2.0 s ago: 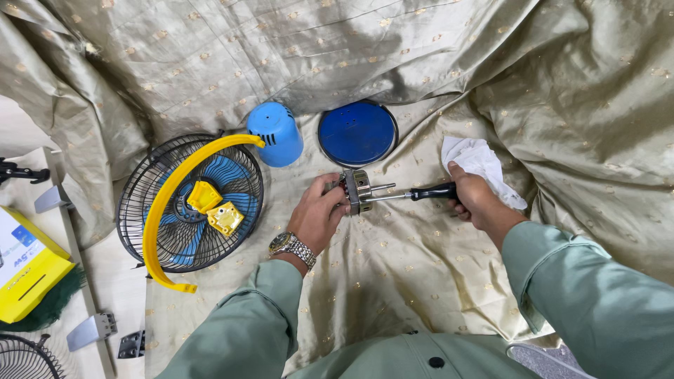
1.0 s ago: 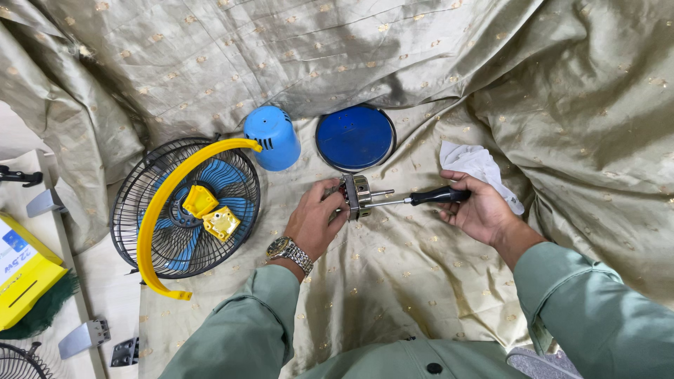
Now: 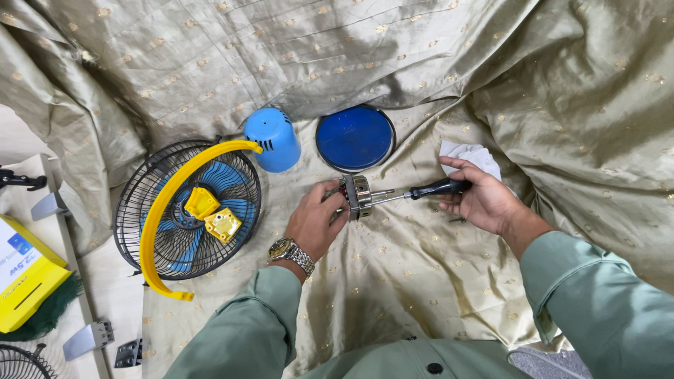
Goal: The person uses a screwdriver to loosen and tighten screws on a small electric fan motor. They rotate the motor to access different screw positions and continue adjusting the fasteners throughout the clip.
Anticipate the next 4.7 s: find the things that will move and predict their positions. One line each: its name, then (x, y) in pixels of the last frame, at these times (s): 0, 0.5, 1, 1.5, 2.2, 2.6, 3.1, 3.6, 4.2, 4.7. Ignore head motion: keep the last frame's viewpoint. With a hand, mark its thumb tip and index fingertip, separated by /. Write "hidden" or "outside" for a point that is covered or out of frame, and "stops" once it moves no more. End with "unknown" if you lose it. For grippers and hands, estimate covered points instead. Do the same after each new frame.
right hand: (456, 174)/(442, 161) (456, 180)/(443, 159) (452, 173)/(441, 162) (449, 168)/(437, 168) (457, 170)/(441, 164) (456, 171)/(446, 151) (459, 172)/(451, 150) (459, 171)/(447, 151) (454, 170)/(450, 144) (457, 174)/(448, 149)

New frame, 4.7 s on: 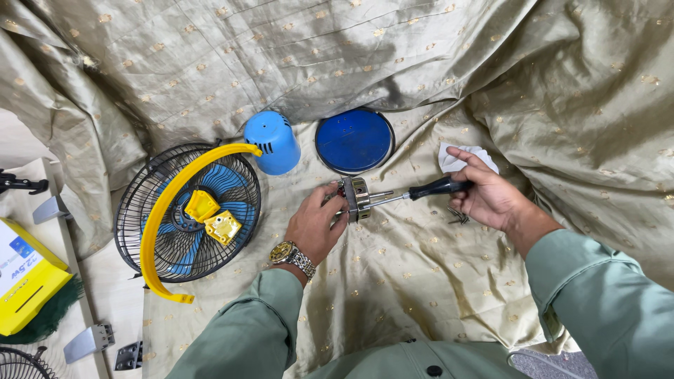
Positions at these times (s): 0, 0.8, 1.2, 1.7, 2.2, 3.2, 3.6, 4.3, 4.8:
right hand: (457, 178)/(448, 152) (453, 177)/(442, 154) (449, 168)/(439, 155) (451, 170)/(442, 153) (458, 164)/(440, 164) (453, 175)/(443, 153) (454, 165)/(440, 165) (449, 169)/(438, 162) (451, 180)/(437, 162)

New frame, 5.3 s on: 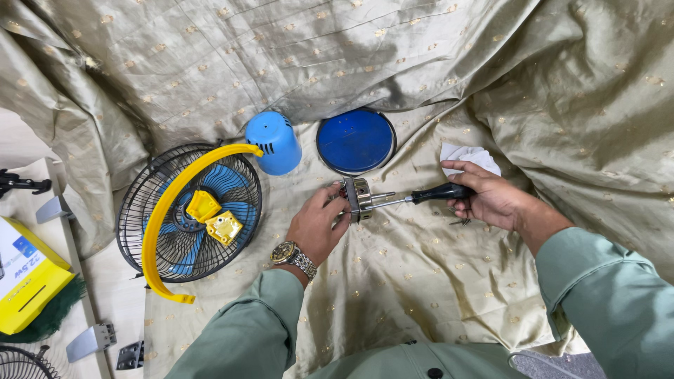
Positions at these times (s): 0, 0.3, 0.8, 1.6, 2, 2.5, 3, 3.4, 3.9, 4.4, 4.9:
right hand: (455, 180)/(443, 168) (454, 182)/(440, 160) (459, 178)/(446, 155) (455, 172)/(441, 157) (453, 171)/(440, 162) (451, 177)/(438, 158) (450, 175)/(438, 163) (453, 168)/(441, 158) (450, 175)/(439, 156) (452, 182)/(440, 153) (447, 170)/(435, 165)

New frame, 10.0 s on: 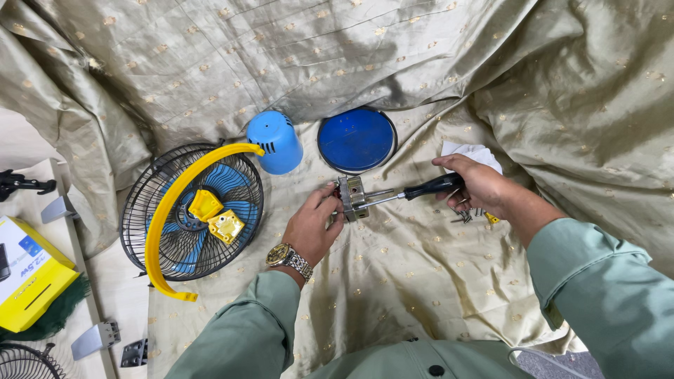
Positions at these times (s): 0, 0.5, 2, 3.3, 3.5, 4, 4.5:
right hand: (448, 163)/(435, 165) (444, 170)/(434, 159) (446, 160)/(430, 162) (449, 168)/(430, 148) (446, 179)/(432, 146) (442, 171)/(433, 149) (446, 164)/(433, 166)

